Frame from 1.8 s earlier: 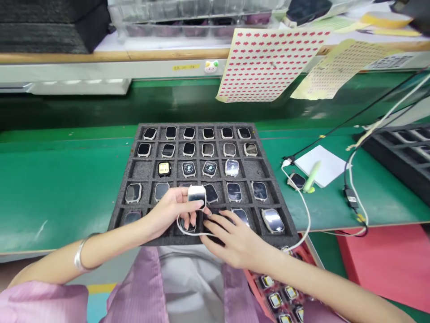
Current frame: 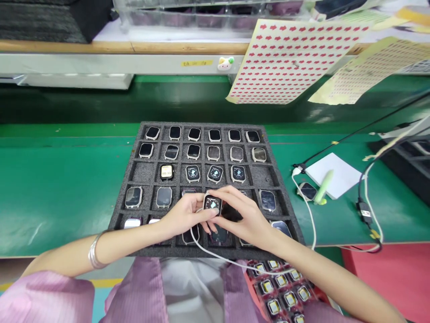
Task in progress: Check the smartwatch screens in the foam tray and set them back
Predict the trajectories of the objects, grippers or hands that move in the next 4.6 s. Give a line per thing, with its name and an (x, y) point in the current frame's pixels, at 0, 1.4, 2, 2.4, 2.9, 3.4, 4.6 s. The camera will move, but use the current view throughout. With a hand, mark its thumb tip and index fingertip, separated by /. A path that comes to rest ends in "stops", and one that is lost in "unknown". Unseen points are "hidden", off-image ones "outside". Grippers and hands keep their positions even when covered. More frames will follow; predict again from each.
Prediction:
silver smartwatch: (213, 205) (217, 206) (213, 207) (214, 210) (214, 208) (215, 208) (266, 180)
silver smartwatch: (267, 200) (267, 200) (267, 200) (267, 200) (267, 200) (267, 200) (254, 208)
left hand: (225, 209)/(218, 209) (212, 233)/(220, 213) (218, 212)/(212, 209) (218, 217)/(211, 209) (219, 215)/(215, 209) (220, 217)/(217, 208) (220, 228)/(225, 211)
right hand: (214, 215)/(208, 194) (218, 215)/(212, 193) (214, 218)/(207, 195) (213, 222)/(208, 198) (211, 221)/(208, 198) (216, 219)/(209, 198) (253, 219)/(250, 195)

